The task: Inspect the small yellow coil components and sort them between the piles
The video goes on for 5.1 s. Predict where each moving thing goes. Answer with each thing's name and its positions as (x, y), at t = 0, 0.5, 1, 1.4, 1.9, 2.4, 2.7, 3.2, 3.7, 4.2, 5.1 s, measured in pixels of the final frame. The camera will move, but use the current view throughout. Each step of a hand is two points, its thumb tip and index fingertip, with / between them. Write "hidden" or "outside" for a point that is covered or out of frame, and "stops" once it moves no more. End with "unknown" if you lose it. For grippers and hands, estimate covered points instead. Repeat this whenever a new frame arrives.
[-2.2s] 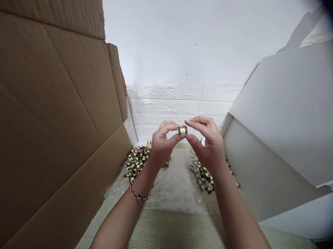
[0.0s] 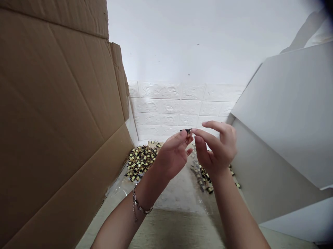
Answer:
small yellow coil component: (187, 131) (187, 132) (189, 134) (188, 134) (188, 133) (185, 130) (188, 131) (196, 128) (192, 135) (187, 141) (181, 133)
left hand: (183, 130)/(187, 132) (185, 131)/(189, 137) (188, 135)/(193, 136) (189, 135)/(197, 134) (190, 135)/(193, 137) (187, 132)/(191, 135) (191, 134)/(194, 132) (186, 131)/(191, 132) (186, 138)/(191, 126) (186, 145)/(194, 138) (185, 138)/(186, 131)
right hand: (196, 138)/(191, 132) (195, 132)/(198, 143) (195, 133)/(198, 143) (194, 133)/(198, 143) (193, 133)/(197, 142) (195, 131)/(198, 141) (192, 131)/(191, 128) (201, 125)/(195, 125) (194, 128)/(188, 133) (186, 135)/(181, 138) (193, 129)/(187, 130)

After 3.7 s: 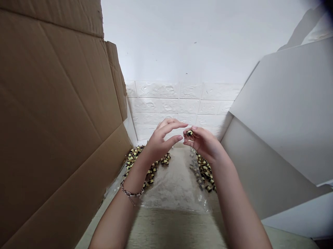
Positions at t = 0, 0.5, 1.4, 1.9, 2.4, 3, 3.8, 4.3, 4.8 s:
small yellow coil component: (190, 133) (185, 140) (179, 132) (179, 133) (179, 133) (179, 136) (180, 138) (182, 139) (180, 136)
left hand: (183, 137)/(188, 125) (183, 144)/(192, 136) (183, 137)/(183, 130) (182, 138)/(184, 132) (183, 138)/(183, 132) (185, 141)/(185, 133) (184, 141)/(183, 137) (183, 141)/(184, 138) (184, 139)/(182, 134)
right hand: (191, 127)/(185, 132) (183, 134)/(179, 137) (190, 128)/(185, 129) (187, 133)/(185, 137) (187, 136)/(184, 139) (189, 134)/(188, 139) (193, 135)/(192, 141) stops

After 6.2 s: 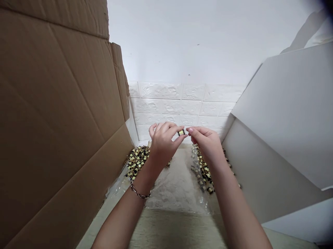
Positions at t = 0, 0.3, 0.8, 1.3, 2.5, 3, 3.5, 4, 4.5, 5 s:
left hand: (186, 134)/(184, 130) (187, 135)/(185, 130) (188, 135)/(185, 130) (191, 136)/(188, 131) (186, 139)/(185, 136) (180, 136)/(180, 135) (179, 134)/(179, 131) (187, 140)/(189, 134) stops
right hand: (189, 129)/(186, 132) (189, 128)/(187, 133) (190, 128)/(189, 136) (194, 127)/(192, 134) (188, 131)/(189, 137) (181, 135)/(178, 138) (186, 136)/(184, 140) (190, 135)/(187, 133) (190, 137)/(186, 138) (190, 138)/(186, 140)

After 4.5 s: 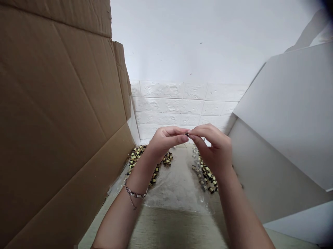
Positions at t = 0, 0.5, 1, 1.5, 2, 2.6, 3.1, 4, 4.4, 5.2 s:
left hand: (188, 138)/(191, 133) (188, 140)/(190, 135) (189, 139)/(191, 136) (190, 138)/(193, 135) (193, 138)/(196, 134) (192, 139)/(193, 135) (191, 135)/(188, 130) (187, 133)/(187, 131) (186, 132)/(185, 130) (184, 132)/(185, 129)
right hand: (192, 136)/(188, 137) (192, 137)/(188, 139) (192, 137)/(189, 139) (192, 136)/(189, 138) (194, 136)/(191, 138) (196, 136)/(191, 138) (200, 126)/(196, 137) (189, 134)/(189, 146) (187, 133)/(186, 146) (186, 133)/(185, 144)

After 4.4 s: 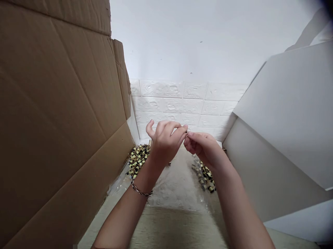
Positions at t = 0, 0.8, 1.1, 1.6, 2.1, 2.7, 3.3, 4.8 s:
small yellow coil component: (186, 132) (184, 131) (184, 132) (185, 131) (185, 134) (187, 139) (188, 144) (186, 151)
left hand: (186, 132)/(185, 129) (184, 131)/(185, 129) (183, 131)/(184, 129) (186, 132)/(185, 129) (188, 137)/(188, 131) (190, 145)/(191, 136) (188, 146)/(192, 143) (188, 158)/(189, 152)
right hand: (187, 133)/(186, 145) (186, 132)/(185, 143) (184, 134)/(184, 145) (189, 137)/(191, 145) (190, 138)/(194, 149) (192, 142)/(198, 155) (195, 147)/(203, 159) (190, 148)/(199, 153)

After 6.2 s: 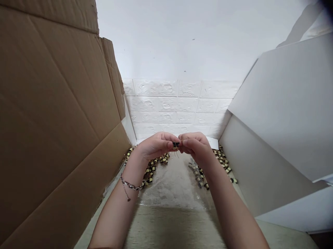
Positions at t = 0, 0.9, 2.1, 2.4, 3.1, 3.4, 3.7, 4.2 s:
small yellow coil component: (176, 145) (172, 135) (178, 135) (179, 136) (177, 132) stops
left hand: (174, 145)/(180, 145) (169, 132)/(177, 136) (178, 136)/(180, 136) (179, 136)/(182, 137) (178, 132)/(181, 134) (176, 131)/(181, 133) (172, 129)/(180, 135) (170, 130)/(177, 135)
right hand: (182, 142)/(191, 151) (185, 130)/(183, 130) (183, 128)/(181, 133) (184, 128)/(182, 131) (181, 128)/(181, 133) (182, 128)/(181, 134) (184, 127)/(183, 134) (187, 129)/(185, 127)

